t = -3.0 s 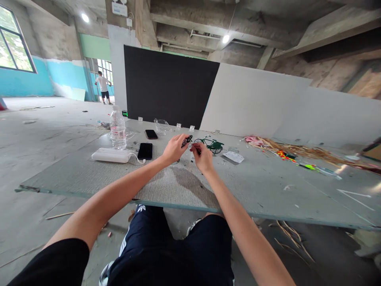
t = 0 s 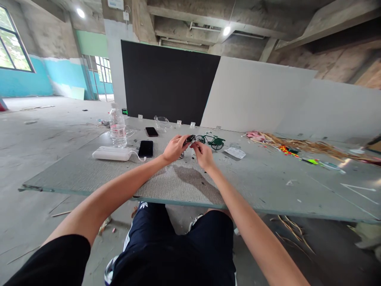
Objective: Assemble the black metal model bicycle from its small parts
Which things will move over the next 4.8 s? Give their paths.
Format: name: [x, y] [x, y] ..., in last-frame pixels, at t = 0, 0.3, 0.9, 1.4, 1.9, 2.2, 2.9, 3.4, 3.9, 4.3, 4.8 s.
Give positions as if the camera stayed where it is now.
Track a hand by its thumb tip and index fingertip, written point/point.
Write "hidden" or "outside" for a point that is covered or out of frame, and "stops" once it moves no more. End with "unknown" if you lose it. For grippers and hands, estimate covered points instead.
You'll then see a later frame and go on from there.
black metal model bicycle: [188, 143] [188, 143] [189, 141] [182, 142] [180, 143] [178, 144] [188, 144] [186, 143] [191, 141] [192, 150] [188, 150]
left hand: [190, 143]/[191, 137] [189, 143]/[190, 137] [190, 143]/[192, 137] [181, 132]/[178, 128] [180, 133]/[177, 136] [181, 138]/[177, 138] [192, 159]/[192, 146] [188, 145]/[189, 133] [193, 151]/[194, 139] [191, 149]/[192, 141] [187, 145]/[190, 143]
right hand: [193, 143]/[190, 148] [192, 142]/[189, 149] [208, 176]/[211, 175] [191, 142]/[203, 142] [186, 148]/[195, 151] [185, 153]/[184, 156] [192, 143]/[200, 147] [192, 139]/[201, 144] [194, 139]/[203, 144] [194, 140]/[203, 144] [192, 144]/[203, 147]

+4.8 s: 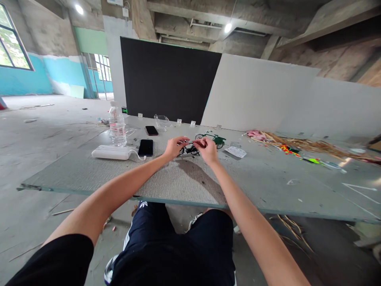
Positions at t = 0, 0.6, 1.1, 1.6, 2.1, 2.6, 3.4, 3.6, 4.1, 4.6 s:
black metal model bicycle: [189, 149] [188, 149] [188, 150] [188, 150] [188, 150] [188, 150] [192, 151] [193, 151] [189, 143] [183, 140]
left hand: [188, 144]/[190, 142] [188, 142]/[190, 141] [189, 142]/[191, 141] [189, 142]/[190, 141] [189, 143]/[191, 141] [190, 142]/[191, 142] [193, 143]/[191, 144] [194, 143]/[192, 144] [186, 134]/[185, 135] [181, 131]/[178, 130]
right hand: [193, 143]/[204, 146] [194, 142]/[205, 146] [194, 143]/[204, 146] [194, 143]/[205, 145] [194, 143]/[205, 145] [194, 142]/[205, 146] [194, 142]/[205, 146] [194, 142]/[206, 146] [199, 137]/[206, 144] [193, 156]/[195, 156]

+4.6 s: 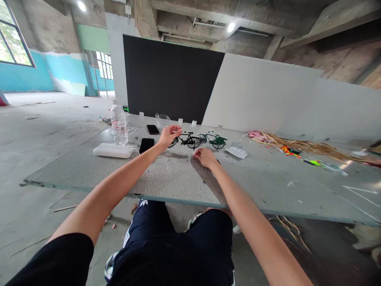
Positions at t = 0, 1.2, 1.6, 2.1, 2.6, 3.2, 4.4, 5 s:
black metal model bicycle: [185, 140] [189, 143] [189, 145] [190, 147] [189, 147] [184, 137] [182, 128] [177, 137]
left hand: [183, 131]/[179, 129] [187, 132]/[183, 132] [186, 131]/[184, 132] [187, 131]/[183, 133] [187, 131]/[180, 131] [176, 123]/[171, 124] [178, 127]/[173, 129] [174, 130]/[171, 134]
right hand: [193, 156]/[196, 156] [187, 127]/[187, 127] [186, 127]/[186, 129] [186, 127]/[187, 128] [186, 128]/[185, 130] [200, 126]/[200, 137] unknown

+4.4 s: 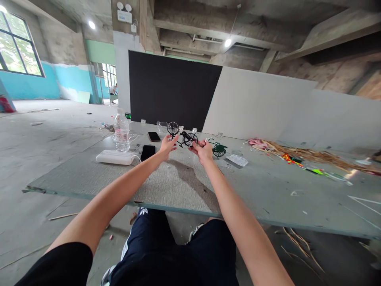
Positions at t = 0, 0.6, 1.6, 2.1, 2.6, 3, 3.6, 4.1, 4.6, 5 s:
black metal model bicycle: [183, 136] [178, 144] [177, 152] stops
left hand: [178, 135]/[174, 136] [174, 138]/[172, 141] [174, 145]/[173, 146] stops

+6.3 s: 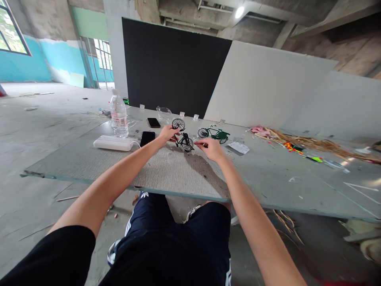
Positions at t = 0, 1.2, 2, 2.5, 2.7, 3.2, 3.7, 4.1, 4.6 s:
black metal model bicycle: [183, 137] [185, 138] [185, 138] [186, 137] [185, 137] [185, 137] [185, 135] [189, 140] [195, 138]
left hand: [181, 129]/[179, 131] [184, 130]/[182, 133] [185, 130]/[183, 133] [185, 130]/[183, 132] [185, 130]/[184, 132] [185, 130]/[184, 132] [183, 127]/[182, 129] [184, 119]/[186, 129] [196, 138]/[194, 140]
right hand: [197, 144]/[193, 144] [197, 146]/[193, 146] [197, 145]/[195, 146] [198, 146]/[195, 145] [198, 145]/[195, 147] [199, 146]/[196, 146] [200, 138]/[201, 143] [192, 140]/[201, 142] [197, 135]/[199, 141]

